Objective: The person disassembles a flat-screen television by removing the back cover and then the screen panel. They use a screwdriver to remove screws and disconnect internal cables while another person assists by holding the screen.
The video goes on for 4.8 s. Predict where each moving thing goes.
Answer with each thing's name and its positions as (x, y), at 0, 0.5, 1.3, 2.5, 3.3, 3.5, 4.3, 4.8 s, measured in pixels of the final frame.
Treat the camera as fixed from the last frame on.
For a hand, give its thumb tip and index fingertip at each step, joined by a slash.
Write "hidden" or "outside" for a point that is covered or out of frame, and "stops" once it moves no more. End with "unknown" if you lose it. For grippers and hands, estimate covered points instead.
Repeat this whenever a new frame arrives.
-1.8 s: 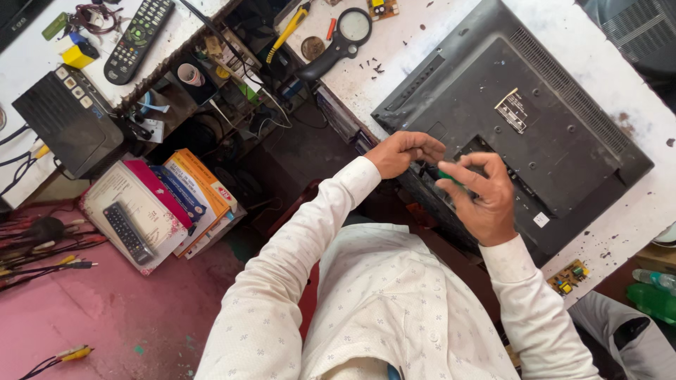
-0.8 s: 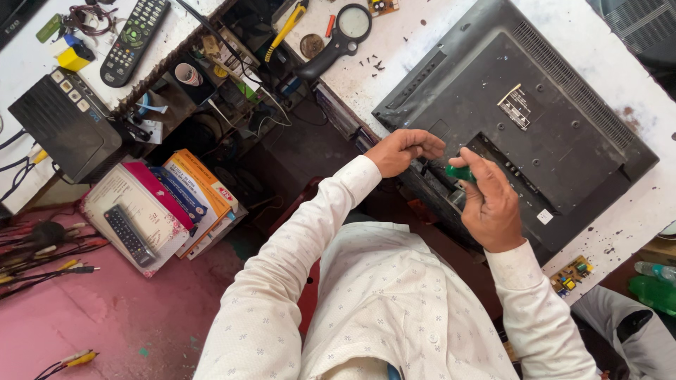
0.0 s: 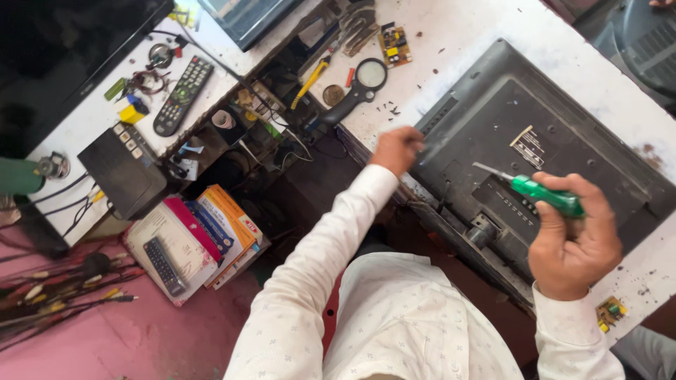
green-handled screwdriver: (531, 190) outside (604, 306) stops
black TV back cover with stand: (533, 169) (533, 169) (533, 169) (554, 195) (553, 191) (549, 193) (548, 183) (552, 191)
left hand: (419, 143)/(422, 138) (397, 137)/(394, 126) (434, 199)/(416, 197) (450, 240)/(432, 214) (441, 233)/(429, 215) (424, 210)/(419, 203) (425, 149)/(398, 143) (425, 147)/(401, 143)
right hand: (541, 195)/(567, 179) outside (589, 313)/(604, 325) (524, 307)/(532, 295) (518, 306)/(527, 293) (515, 307)/(524, 294) (495, 280)/(502, 267) (505, 295)/(510, 279)

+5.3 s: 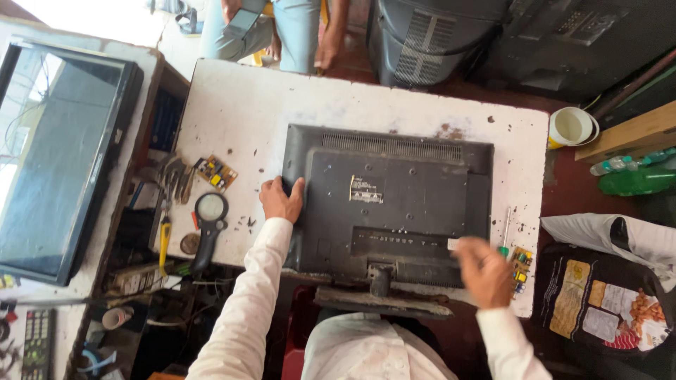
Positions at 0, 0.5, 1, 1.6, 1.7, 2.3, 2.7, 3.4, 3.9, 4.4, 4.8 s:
black TV back cover with stand: (389, 205) (389, 206) (392, 206) (394, 207) (396, 207) (394, 206) (390, 199) (387, 202) (390, 199) (400, 202) (407, 212)
left hand: (301, 182)/(279, 178) (306, 148)/(287, 157) (297, 148)/(284, 155) (303, 156)/(286, 152) (307, 159)/(291, 151) (299, 227)/(271, 223) (299, 222)/(275, 231) (283, 218)/(270, 229) (274, 215)/(268, 232) (267, 223)/(266, 246) (251, 249)/(261, 249)
right hand: (461, 248)/(458, 249) (482, 180)/(489, 195) (490, 182)/(496, 195) (491, 179)/(500, 185) (496, 183)/(506, 188) (473, 214)/(492, 220) (471, 229)/(492, 238) (480, 228)/(494, 234) (484, 230)/(496, 241) (505, 236)/(509, 251) (519, 261)/(511, 270)

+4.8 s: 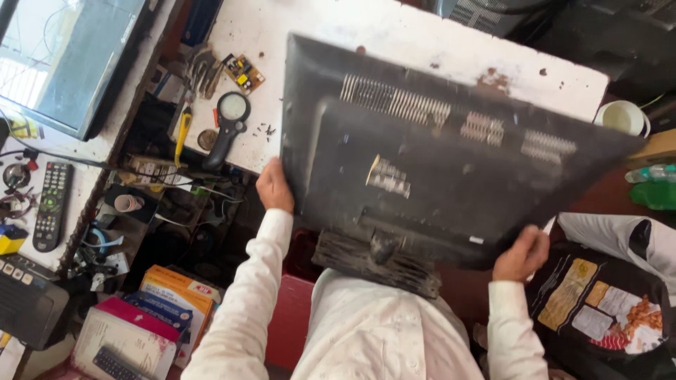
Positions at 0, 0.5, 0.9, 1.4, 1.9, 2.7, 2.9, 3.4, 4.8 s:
black TV back cover with stand: (433, 158) (425, 233) (414, 245) (401, 255) (414, 157) (408, 145) (408, 143) (408, 145) (540, 154)
black TV front bezel frame: hidden (405, 146) (405, 146) (405, 146) hidden hidden hidden hidden (500, 135)
silver-edged LCD screen panel: hidden (403, 148) (403, 148) (403, 148) hidden hidden hidden hidden (476, 125)
left hand: (274, 162)/(282, 168) (248, 188)/(270, 181) (246, 186)/(269, 181) (240, 168)/(264, 168) (270, 158)/(283, 166) (317, 140)/(289, 143) (315, 137)/(289, 137) (314, 125)/(289, 148) (667, 164)/(609, 132)
right hand: (533, 228)/(522, 238) (516, 251)/(520, 240) (495, 236)/(504, 235) (519, 256)/(506, 232) (515, 186)/(515, 192) (488, 170)/(499, 191) (483, 170)/(499, 187) (485, 167)/(501, 182) outside/(603, 125)

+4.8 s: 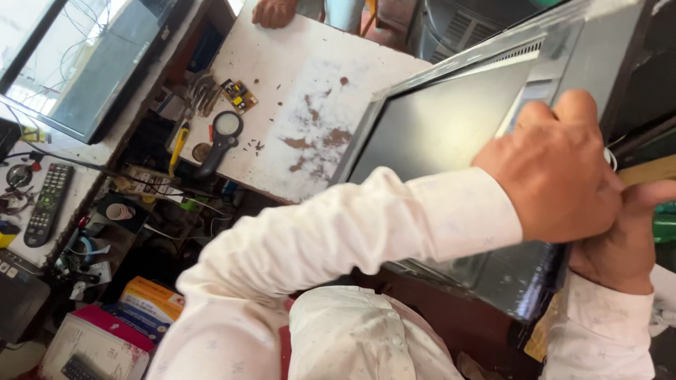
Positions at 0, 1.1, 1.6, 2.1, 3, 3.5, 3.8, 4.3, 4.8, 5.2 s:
black TV back cover with stand: (512, 174) (409, 178) (404, 172) stops
black TV front bezel frame: (481, 158) (407, 173) (405, 159) (441, 137) (165, 31) (61, 45) (72, 44) (90, 31) stops
silver-edged LCD screen panel: (454, 148) (402, 173) stops
left hand: (615, 179)/(565, 152) (329, 175)/(293, 166) (324, 162)/(290, 149) (314, 133)/(300, 128) (85, 160)/(82, 152) (46, 105)/(36, 108) (63, 113)/(44, 121) (292, 195)/(287, 161) (329, 174)/(291, 157) (334, 176)/(292, 162)
right hand: (663, 199)/(562, 146) (505, 201)/(501, 200) (480, 229)/(503, 235) (565, 209)/(582, 192) (451, 110)/(439, 109) (473, 156)/(467, 155) (441, 207)/(456, 194) (442, 240)/(467, 232) (432, 241)/(455, 239) (429, 238)/(452, 244)

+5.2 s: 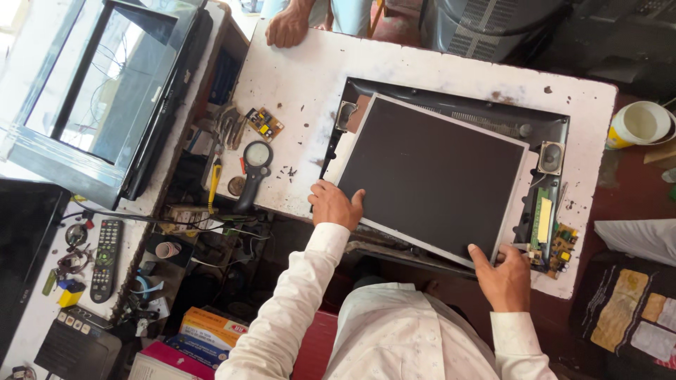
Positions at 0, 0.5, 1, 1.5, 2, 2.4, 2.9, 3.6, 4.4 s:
silver-edged LCD screen panel: (431, 179) (421, 171) (422, 172) (422, 175) (424, 175) (435, 184) (432, 184) (431, 172) (445, 146)
left hand: (361, 192)/(316, 182) (345, 197)/(322, 198) (333, 195)/(328, 198) (336, 194)/(335, 197) (337, 189)/(334, 186) (343, 198)/(344, 193) (342, 216)/(339, 211) (344, 193)/(343, 186) (354, 154)/(357, 150)
right hand: (471, 249)/(498, 251) (483, 261)/(491, 263) (482, 267)/(485, 265) (489, 265)/(493, 269) (514, 266)/(521, 263) (536, 258)/(541, 248) (515, 263)/(527, 248) (544, 250)/(545, 239) (589, 187)/(583, 189)

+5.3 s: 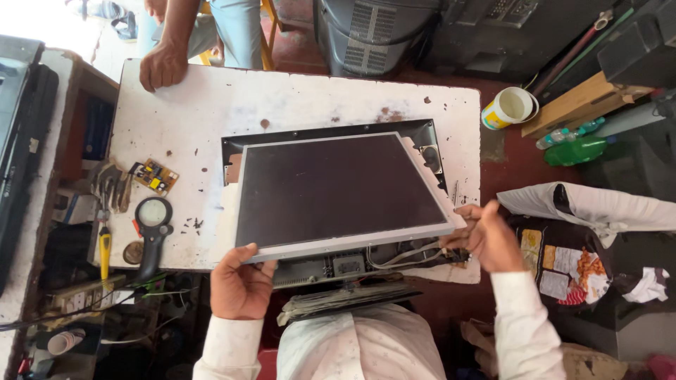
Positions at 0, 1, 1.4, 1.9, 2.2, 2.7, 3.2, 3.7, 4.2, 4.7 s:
left hand: (251, 249)/(250, 235) (233, 240)/(233, 232) (231, 242)/(231, 232) (230, 248)/(229, 239) (231, 249)/(229, 237) (232, 247)/(231, 240) (233, 244)/(232, 236) stops
right hand: (490, 199)/(454, 210) (426, 132)/(426, 131) (452, 178)/(448, 175) (445, 174)/(444, 171) (441, 175)/(439, 171) (441, 178)/(440, 173) (438, 179)/(440, 176) (443, 178)/(440, 170) (444, 186)/(439, 177) (443, 178)/(441, 172)

